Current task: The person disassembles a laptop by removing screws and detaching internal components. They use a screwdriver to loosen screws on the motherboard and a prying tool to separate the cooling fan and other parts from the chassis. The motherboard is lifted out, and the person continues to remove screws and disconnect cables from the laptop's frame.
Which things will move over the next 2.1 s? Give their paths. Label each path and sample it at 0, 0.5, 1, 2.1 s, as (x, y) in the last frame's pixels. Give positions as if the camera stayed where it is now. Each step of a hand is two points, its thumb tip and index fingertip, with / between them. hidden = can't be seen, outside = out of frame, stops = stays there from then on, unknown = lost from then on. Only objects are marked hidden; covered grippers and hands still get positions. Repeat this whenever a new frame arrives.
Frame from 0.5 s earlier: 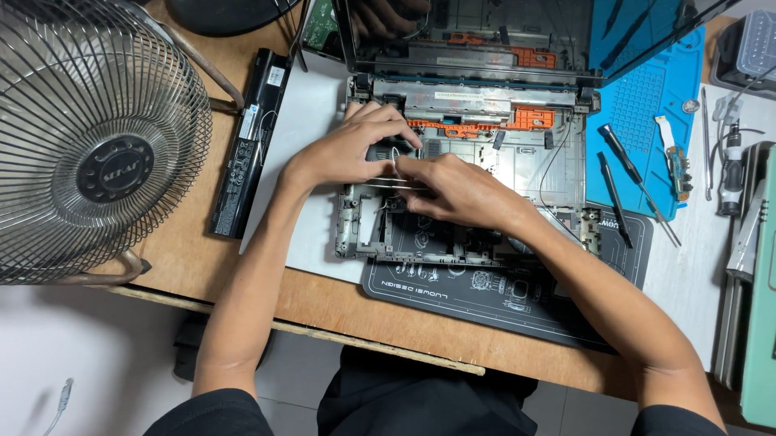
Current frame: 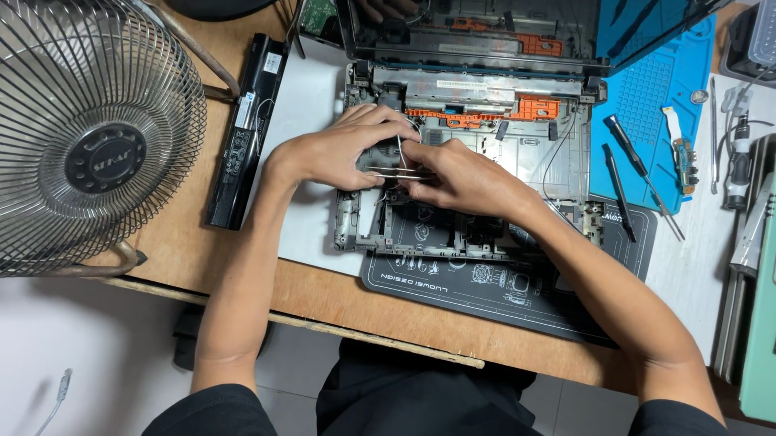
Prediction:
metal tweezers: (398, 173) (397, 171) (400, 168) (420, 153)
left hand: (379, 183)/(414, 142) (384, 209)/(416, 145) (379, 194)/(411, 143) (405, 159)/(413, 144)

